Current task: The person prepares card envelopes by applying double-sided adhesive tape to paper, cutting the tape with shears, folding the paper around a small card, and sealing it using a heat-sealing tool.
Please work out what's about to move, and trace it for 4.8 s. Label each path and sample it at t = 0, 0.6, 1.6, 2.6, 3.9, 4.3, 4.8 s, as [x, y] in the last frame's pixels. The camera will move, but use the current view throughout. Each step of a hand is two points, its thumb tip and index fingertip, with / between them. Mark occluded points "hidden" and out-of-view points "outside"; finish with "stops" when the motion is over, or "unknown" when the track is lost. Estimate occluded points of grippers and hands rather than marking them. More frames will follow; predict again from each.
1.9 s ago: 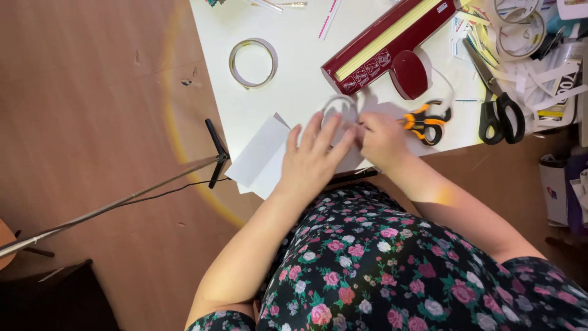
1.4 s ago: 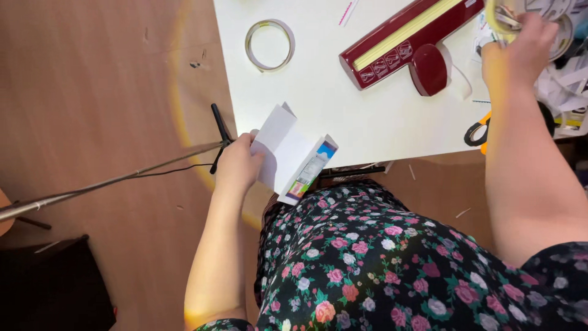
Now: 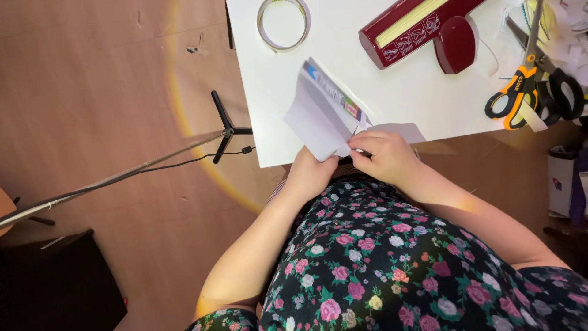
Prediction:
cartoon-printed paper envelope: [326, 110] [336, 108] [334, 97] [325, 103] [348, 93] [355, 94] [358, 94]
white tape backing strip: hidden [353, 147] [399, 110] hidden hidden hidden hidden
left hand: [341, 155]/[328, 136] [337, 155]/[334, 139] [319, 139]/[303, 118] [286, 91]/[298, 67] [330, 154]/[327, 120] [335, 124]/[314, 92] [345, 138]/[319, 89]
right hand: [352, 151]/[350, 147] [354, 147]/[350, 146] [426, 106]/[424, 104] [342, 129]/[339, 118] [362, 119]/[348, 112] [364, 135]/[359, 130] [362, 137]/[364, 133]

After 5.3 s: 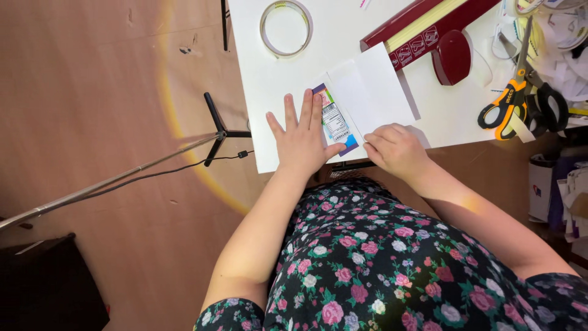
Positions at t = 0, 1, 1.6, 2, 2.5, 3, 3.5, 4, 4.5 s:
cartoon-printed paper envelope: [355, 101] [355, 101] [356, 111] [340, 115] stops
white tape backing strip: [347, 109] [364, 109] [447, 48] stops
right hand: [364, 143]/[367, 137] [396, 112]/[403, 109] [397, 110]/[391, 103] [357, 116]/[346, 92] [348, 129]/[341, 95] [345, 132]/[335, 100] [345, 131]/[335, 102] [336, 123]/[327, 93] [360, 179]/[350, 157]

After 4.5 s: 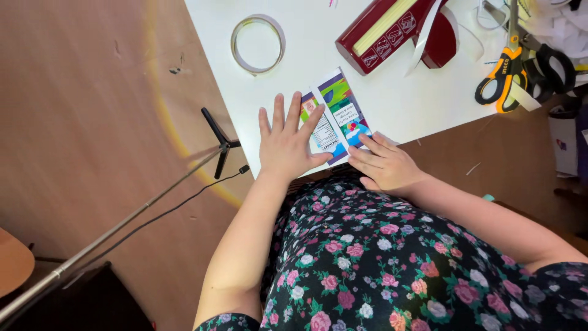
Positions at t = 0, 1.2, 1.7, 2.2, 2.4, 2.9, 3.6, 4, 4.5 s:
cartoon-printed paper envelope: [331, 120] [331, 113] [339, 124] [352, 142] [351, 116] [315, 89] [299, 98] [325, 84] [341, 91]
dark red sealing tool: [393, 23] [393, 23] [393, 23] [393, 23] [419, 8] [414, 13] [381, 78] [355, 124] [345, 125]
left hand: [332, 158]/[319, 106] [318, 129]/[313, 100] [292, 91]/[298, 78] [348, 151]/[358, 142] [338, 125]/[335, 118] [304, 103]/[297, 87] [300, 108]/[286, 96] [328, 105]/[324, 97] [331, 113]/[329, 103]
right hand: [361, 178]/[347, 157] [328, 172]/[330, 147] [333, 174]/[334, 165] [404, 138]/[389, 124] [415, 57]/[445, 19] [419, 55]/[428, 36] [363, 129]/[367, 108] [342, 165]/[352, 138] [402, 110]/[404, 98]

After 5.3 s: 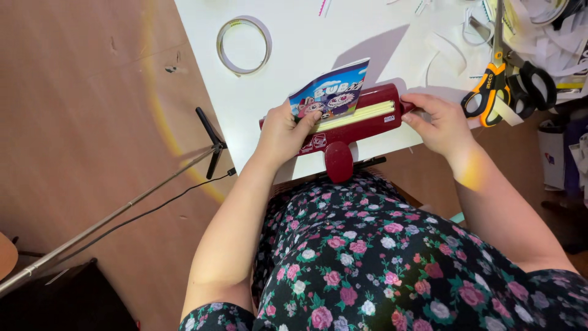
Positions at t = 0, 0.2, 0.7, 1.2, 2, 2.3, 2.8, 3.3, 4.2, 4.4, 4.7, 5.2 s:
cartoon-printed paper envelope: [329, 93] [331, 92] [341, 75] [331, 82] [331, 82] [331, 82] [331, 82] [331, 82] [347, 70] [349, 63] [353, 57] [350, 74]
dark red sealing tool: [334, 122] [334, 121] [335, 117] [332, 113] [334, 112] [333, 117] [341, 113] [338, 103] [337, 117] stops
left hand: [315, 113]/[313, 106] [314, 112]/[314, 106] [317, 107]/[314, 95] [314, 146]/[292, 90] [320, 143]/[293, 93] [316, 146]/[294, 94] [325, 143]/[295, 100] [324, 143]/[293, 95] [323, 84]/[272, 23] [330, 120]/[332, 119] [322, 107]/[309, 123] [311, 109]/[314, 97]
right hand: [402, 114]/[403, 97] [407, 108]/[404, 95] [404, 99]/[400, 93] [403, 99]/[398, 97] [404, 80]/[404, 100] [414, 95]/[412, 111] [408, 78]/[411, 100] [413, 82]/[411, 81] [390, 98]/[384, 98] [376, 101]/[370, 96] [370, 98]/[377, 95] [364, 84]/[359, 77]

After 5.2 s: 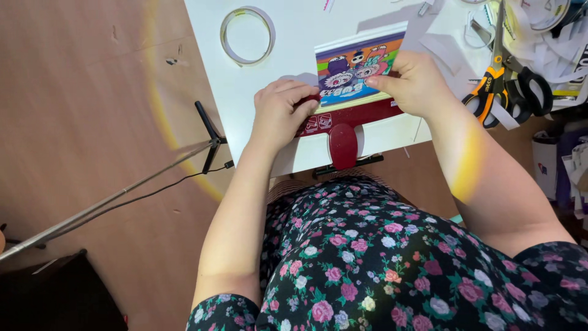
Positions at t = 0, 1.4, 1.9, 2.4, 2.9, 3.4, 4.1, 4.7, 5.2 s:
cartoon-printed paper envelope: [356, 68] [367, 64] [373, 64] [381, 66] [377, 48] stops
left hand: [315, 102]/[318, 91] [331, 95]/[318, 98] [334, 98]/[326, 98] [335, 105]/[323, 107] [328, 148]/[315, 83] [326, 140]/[316, 84] [322, 141]/[316, 86] [325, 141]/[319, 87] [330, 133]/[315, 81]
right hand: [369, 80]/[364, 73] [371, 86]/[366, 78] [409, 104]/[411, 86] [409, 98]/[406, 92] [414, 98]/[405, 94] [419, 84]/[409, 97] [424, 89]/[417, 104] [417, 83]/[420, 103] [415, 85]/[415, 75]

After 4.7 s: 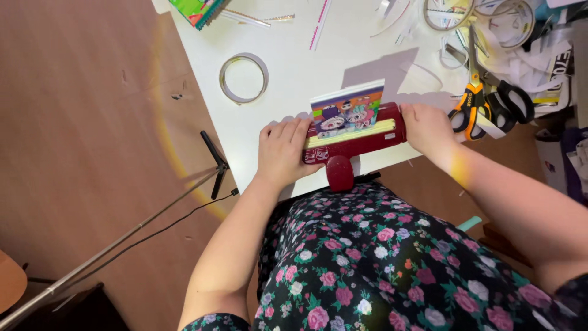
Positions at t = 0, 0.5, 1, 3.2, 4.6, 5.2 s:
cartoon-printed paper envelope: [347, 110] [347, 110] [336, 58] [241, 220] [222, 197] [231, 208]
dark red sealing tool: [336, 140] [337, 129] [340, 105] [338, 128] stops
orange and black scissors: [472, 92] [472, 92] [472, 92] [421, 113] stops
black pinking shears: [496, 84] [496, 84] [496, 84] [551, 64] [355, 184] [357, 185]
left hand: [321, 164]/[309, 117] [324, 157]/[306, 112] [318, 95]/[291, 74] [300, 176]/[284, 142] [308, 146]/[298, 136] [315, 151]/[305, 140]
right hand: [401, 103]/[407, 120] [399, 106]/[398, 96] [478, 114]/[483, 105] [512, 115]/[557, 95] [363, 231]/[350, 204] [364, 236]/[352, 208]

